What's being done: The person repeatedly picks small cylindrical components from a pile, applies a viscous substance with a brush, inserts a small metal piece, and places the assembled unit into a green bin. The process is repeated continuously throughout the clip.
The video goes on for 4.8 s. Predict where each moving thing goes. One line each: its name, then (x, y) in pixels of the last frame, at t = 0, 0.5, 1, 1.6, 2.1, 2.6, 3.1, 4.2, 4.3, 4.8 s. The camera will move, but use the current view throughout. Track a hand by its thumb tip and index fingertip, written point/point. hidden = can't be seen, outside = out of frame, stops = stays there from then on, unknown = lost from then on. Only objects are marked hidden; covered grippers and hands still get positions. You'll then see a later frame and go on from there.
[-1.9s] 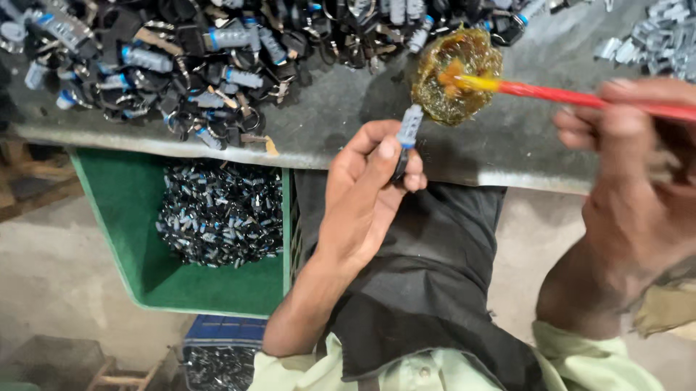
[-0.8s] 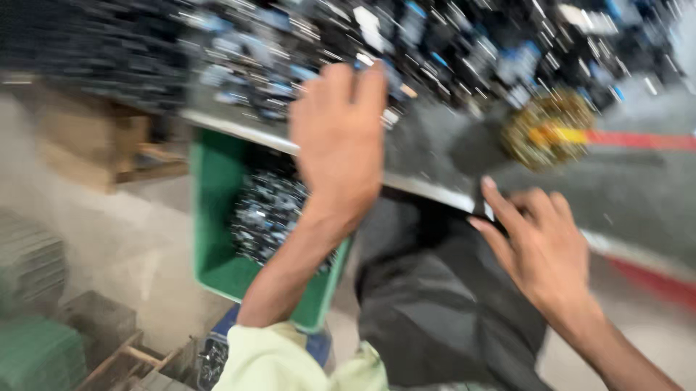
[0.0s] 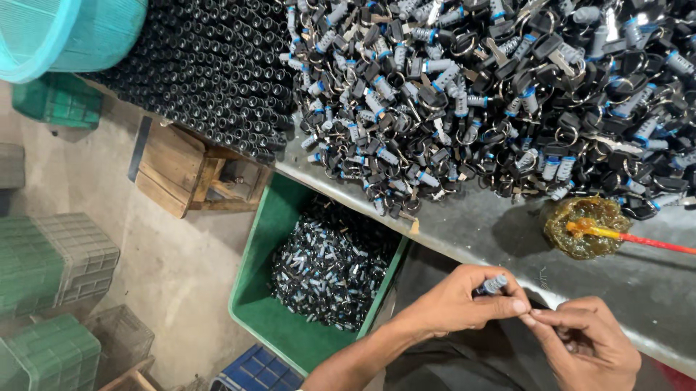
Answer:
grey lock cylinder with black key: (492, 286) (519, 261) (517, 256) (508, 273) (518, 272) (513, 254) (516, 296) (514, 295) (516, 299) (509, 319)
left hand: (519, 304)/(517, 314) (523, 268)/(507, 269) (526, 264)/(512, 268) (525, 280)/(516, 279) (533, 279)/(518, 278) (530, 258)/(517, 254) (520, 305)/(527, 286) (512, 304)/(519, 283) (515, 310)/(525, 289) (499, 326)/(511, 315)
right hand: (531, 318)/(543, 310) (532, 284)/(541, 278) (532, 282)/(537, 274) (527, 298)/(537, 296) (536, 300)/(549, 297) (549, 297)/(556, 298) (528, 310)/(537, 299) (529, 316)/(536, 311) (528, 319)/(536, 312) (518, 337)/(532, 331)

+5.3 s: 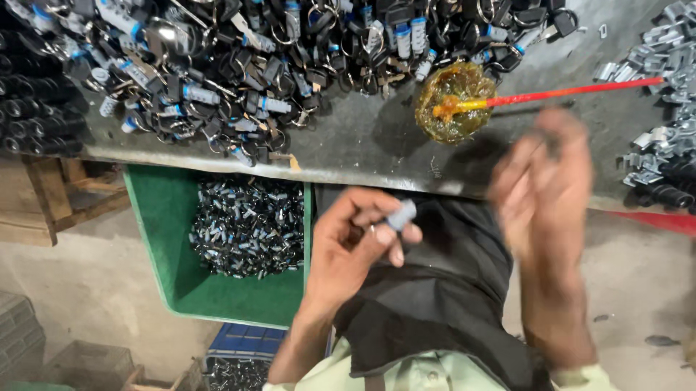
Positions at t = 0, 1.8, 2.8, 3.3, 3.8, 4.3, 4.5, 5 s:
grey lock cylinder with black key: (274, 105) hidden (412, 151) (440, 163) (433, 178) (419, 205) (418, 206) (408, 189)
left hand: (390, 230)/(392, 209) (280, 126)/(273, 104) (401, 173)/(413, 158) (431, 178)/(441, 164) (422, 190)/(434, 177) (408, 211)/(420, 198) (407, 215)/(419, 202) (396, 207)/(402, 189)
right hand: (536, 146)/(545, 121) (422, 187)/(416, 154) unknown

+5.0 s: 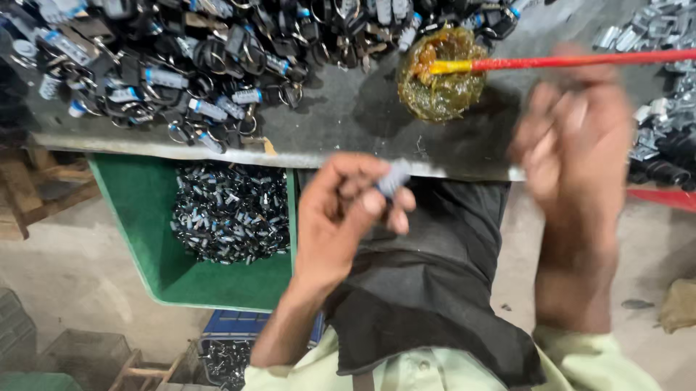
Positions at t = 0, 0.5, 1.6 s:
red-handled brush with yellow tip: (565, 62) (565, 120) (542, 116)
grey lock cylinder with black key: (390, 181) (399, 124) hidden
grey lock cylinder with black key: (248, 97) (248, 97) (265, 119)
left hand: (377, 203)/(384, 181) (374, 140)/(393, 130) (269, 125)/(261, 104)
right hand: (563, 105)/(558, 79) (626, 126)/(622, 119) (402, 181)/(398, 157)

